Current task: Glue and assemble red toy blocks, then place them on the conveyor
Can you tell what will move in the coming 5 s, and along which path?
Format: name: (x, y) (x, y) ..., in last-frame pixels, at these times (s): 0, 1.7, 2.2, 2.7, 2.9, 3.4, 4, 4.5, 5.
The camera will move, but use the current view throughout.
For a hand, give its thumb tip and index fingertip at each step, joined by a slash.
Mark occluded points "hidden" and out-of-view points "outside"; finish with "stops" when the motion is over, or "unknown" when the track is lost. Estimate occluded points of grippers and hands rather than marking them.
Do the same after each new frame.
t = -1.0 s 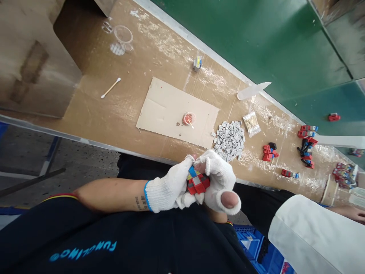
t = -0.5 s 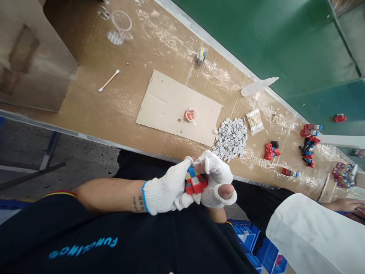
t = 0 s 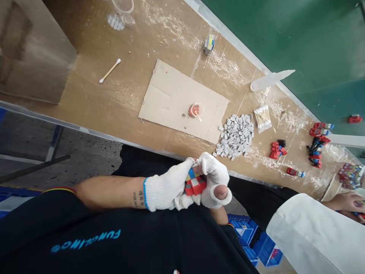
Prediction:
red toy block assembly with blue, yellow and grey part: (195, 182) (196, 182) (196, 183) (207, 175) (201, 164) (197, 164) (194, 169) (194, 168) (203, 171)
left hand: (198, 159)/(200, 169) (200, 154)/(194, 165) unknown
right hand: (224, 192)/(198, 179) (219, 184)/(206, 184) (219, 185)/(206, 185) (191, 185)/(200, 168) (208, 183)/(211, 157) (184, 171)/(208, 152) (180, 180)/(207, 157) (180, 185)/(209, 153) (198, 185)/(218, 150)

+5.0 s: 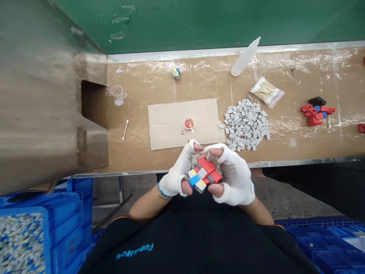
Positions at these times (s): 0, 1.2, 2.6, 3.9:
red toy block assembly with blue, yellow and grey part: (205, 175) (205, 162) (204, 168) (203, 168)
left hand: (188, 187)/(198, 151) (193, 160)/(205, 157) (202, 191)/(205, 166) (197, 172)/(204, 155)
right hand: (202, 189)/(203, 153) (210, 169)/(204, 160) (211, 169)/(218, 167) (198, 191)/(208, 155)

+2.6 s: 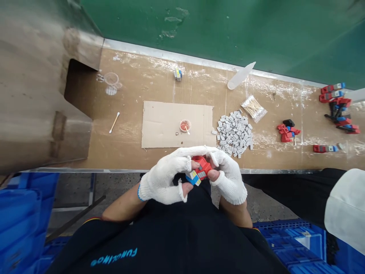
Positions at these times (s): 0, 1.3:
left hand: (194, 192)/(201, 169) (193, 174)/(201, 158)
right hand: (206, 172)/(210, 170) (193, 192)/(202, 158)

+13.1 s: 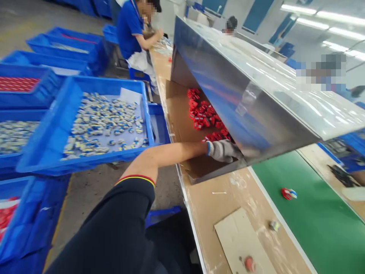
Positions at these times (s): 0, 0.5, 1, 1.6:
red toy block: hidden (174, 161) (241, 264) (264, 219)

